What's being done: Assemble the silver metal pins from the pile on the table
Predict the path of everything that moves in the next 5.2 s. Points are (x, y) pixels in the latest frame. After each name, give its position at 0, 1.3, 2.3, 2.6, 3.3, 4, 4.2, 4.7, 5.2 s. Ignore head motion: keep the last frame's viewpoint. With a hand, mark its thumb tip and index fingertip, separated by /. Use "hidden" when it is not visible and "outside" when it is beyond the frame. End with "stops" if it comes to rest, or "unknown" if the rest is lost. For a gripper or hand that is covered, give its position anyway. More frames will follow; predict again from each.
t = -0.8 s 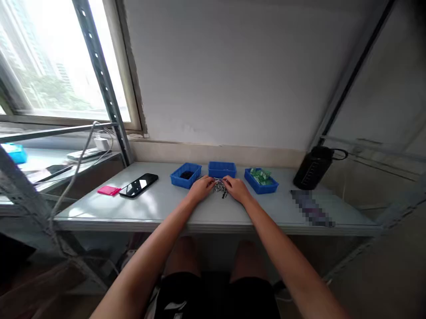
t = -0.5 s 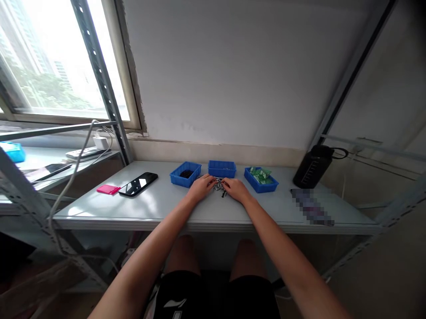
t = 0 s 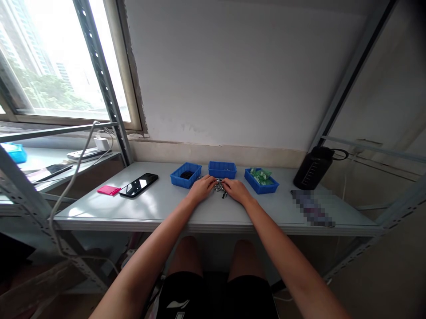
right hand: (223, 184)/(220, 185) (228, 180)/(226, 178) (232, 178)/(228, 175) (226, 181)/(222, 178) (225, 181)/(223, 183) (223, 183)/(222, 186) (222, 184)/(222, 187) (223, 181)/(220, 181) (224, 183)/(221, 183)

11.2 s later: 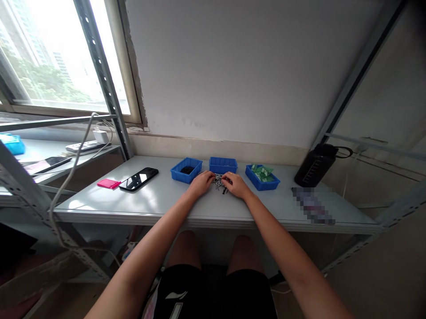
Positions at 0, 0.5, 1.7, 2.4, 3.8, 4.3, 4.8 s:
right hand: (223, 181)/(222, 182) (229, 171)/(231, 161) (229, 174)/(229, 170) (223, 180)/(220, 180) stops

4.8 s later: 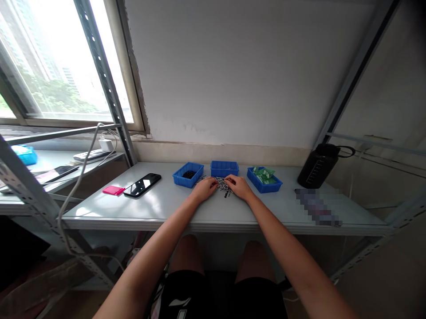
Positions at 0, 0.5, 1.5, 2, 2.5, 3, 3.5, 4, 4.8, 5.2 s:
silver metal pin: (222, 180) (222, 180) (223, 180) (221, 180) (221, 179) (220, 179) (221, 179) (230, 172) hidden hidden
right hand: (226, 181)/(224, 182) (224, 185)/(222, 186) (227, 183)/(224, 184) (226, 181)/(224, 182) (226, 181)/(224, 182) (225, 183)/(223, 179) (226, 183)/(223, 183) (234, 177)/(231, 175) (233, 175)/(233, 175) (227, 181)/(224, 183)

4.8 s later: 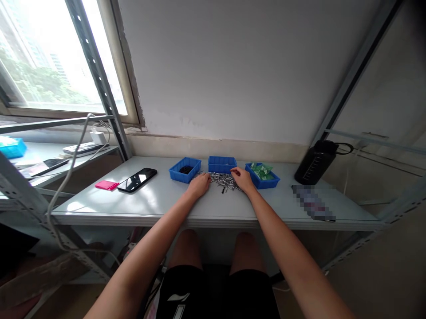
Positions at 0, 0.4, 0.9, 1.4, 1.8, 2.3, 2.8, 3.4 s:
left hand: (212, 182)/(211, 177) (213, 177)/(213, 179) (215, 178)/(214, 180) (215, 177)/(215, 179) (215, 177)/(215, 179) (215, 183)/(216, 185) (215, 179)/(215, 181) (215, 180)/(215, 181)
right hand: (230, 171)/(230, 171) (224, 177)/(221, 178) stops

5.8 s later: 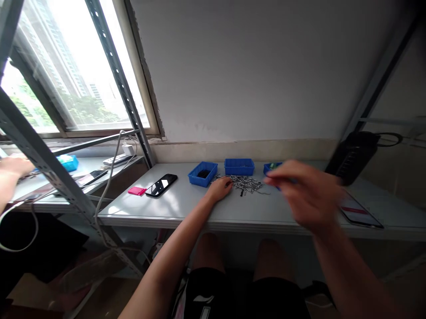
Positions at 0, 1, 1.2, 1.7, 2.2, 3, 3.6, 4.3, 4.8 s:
right hand: (260, 173)/(253, 175) (240, 179)/(237, 181) (240, 178)/(238, 179) (241, 177)/(238, 178) (237, 184)/(234, 184) (238, 180)/(236, 182) stops

